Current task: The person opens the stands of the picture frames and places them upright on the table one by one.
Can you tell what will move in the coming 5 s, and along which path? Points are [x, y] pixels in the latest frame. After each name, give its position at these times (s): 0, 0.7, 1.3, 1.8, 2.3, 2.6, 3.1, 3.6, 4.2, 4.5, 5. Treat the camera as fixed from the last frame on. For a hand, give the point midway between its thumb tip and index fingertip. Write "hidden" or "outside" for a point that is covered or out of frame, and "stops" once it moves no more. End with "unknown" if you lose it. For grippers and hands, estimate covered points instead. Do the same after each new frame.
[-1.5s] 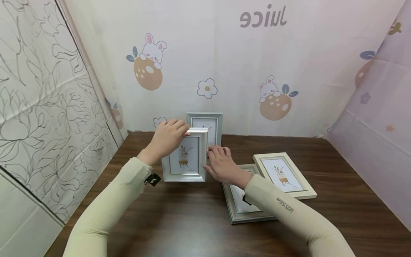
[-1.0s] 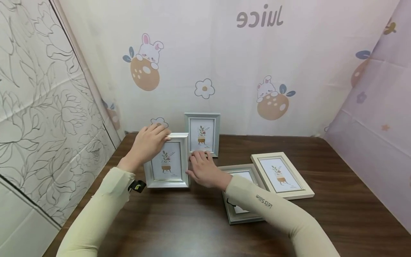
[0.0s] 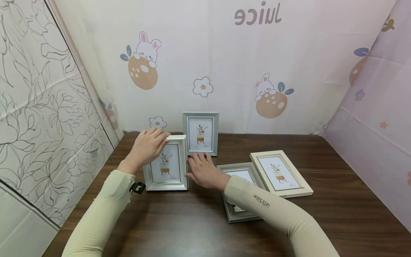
grey-brown picture frame: [244, 192] [244, 192] [244, 192] [244, 192] [244, 192] [244, 192] [245, 190] [245, 188] [246, 186] [248, 185] [245, 176]
left hand: [174, 138] [186, 135] [222, 144] [238, 155] [238, 163] [236, 167] [235, 171] [235, 167] [240, 158] [241, 158] [243, 149]
right hand: [193, 169] [212, 162] [244, 152] [258, 152] [261, 154] [261, 155] [260, 155] [268, 149] [275, 143] [276, 141] [283, 136]

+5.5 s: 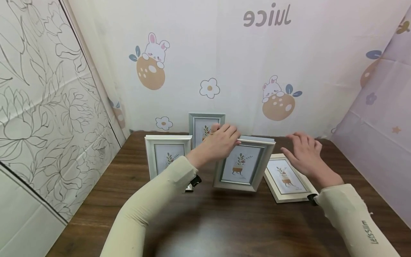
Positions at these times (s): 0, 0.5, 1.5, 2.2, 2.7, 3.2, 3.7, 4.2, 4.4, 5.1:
left hand: [245, 140] [244, 139] [240, 146] [234, 150] [231, 153] [230, 154] stops
right hand: [292, 142] [291, 145] [287, 149] [282, 155] [280, 158] [271, 155] [257, 149] [250, 148] [249, 147] [255, 144]

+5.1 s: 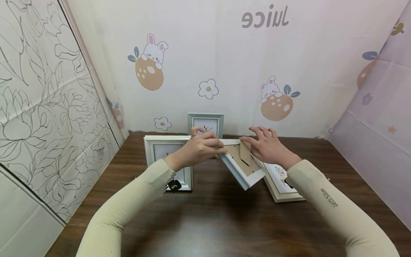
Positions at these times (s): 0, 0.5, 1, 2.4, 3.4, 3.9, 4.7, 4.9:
grey-brown picture frame: [241, 162] [241, 163] [241, 164] [240, 157] [238, 144] [231, 150] [232, 155] [231, 155]
left hand: [231, 156] [229, 157] [230, 157] [233, 149] [234, 137] [235, 132] [234, 130] [233, 130]
right hand: [253, 144] [258, 142] [260, 142] [287, 140] [290, 146] [279, 153] [262, 159] [259, 159]

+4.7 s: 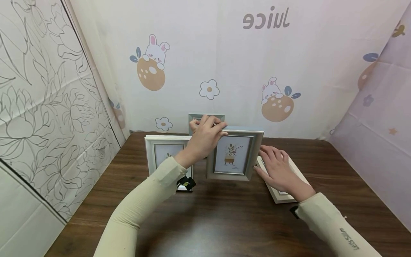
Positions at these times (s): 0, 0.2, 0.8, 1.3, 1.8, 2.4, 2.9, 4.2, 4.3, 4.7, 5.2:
grey-brown picture frame: [232, 155] [232, 155] [225, 156] [222, 159] stops
left hand: [235, 131] [233, 130] [227, 131] [223, 134] [221, 134] [222, 133] [226, 135] [255, 178] [256, 179] [255, 179] [250, 167]
right hand: [263, 160] [259, 159] [252, 162] [249, 166] [248, 166] [252, 165] [264, 161] [284, 158] [284, 158] [285, 159] [292, 153]

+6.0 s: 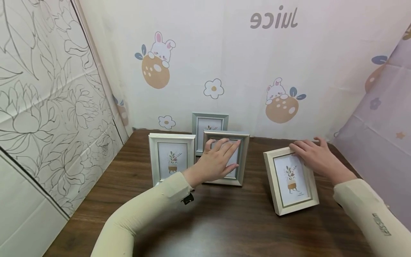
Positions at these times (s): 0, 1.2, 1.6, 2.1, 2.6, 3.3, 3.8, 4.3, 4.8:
cream wooden picture frame: [292, 179] [293, 155] [297, 151] [294, 144] [291, 140] [285, 126] [274, 131] [270, 133] [263, 138]
left hand: [245, 154] [246, 152] [247, 153] [247, 151] [246, 146] [241, 127] [237, 123] [242, 126] [241, 132]
right hand: [300, 150] [316, 130] [321, 130] [329, 130] [330, 132] [331, 126] [320, 130] [320, 131] [313, 136]

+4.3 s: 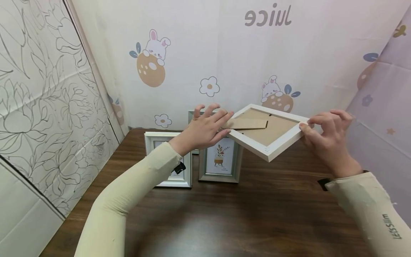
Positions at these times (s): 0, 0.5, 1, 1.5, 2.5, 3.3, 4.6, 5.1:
cream wooden picture frame: [265, 129] [258, 134] [258, 134] [256, 138] [254, 139] [257, 128] [283, 116] [284, 131]
left hand: [238, 123] [236, 129] [233, 129] [232, 122] [232, 118] [233, 108] [233, 130] [238, 139]
right hand: [313, 127] [306, 132] [307, 132] [304, 134] [303, 135] [305, 124] [322, 110] [320, 118]

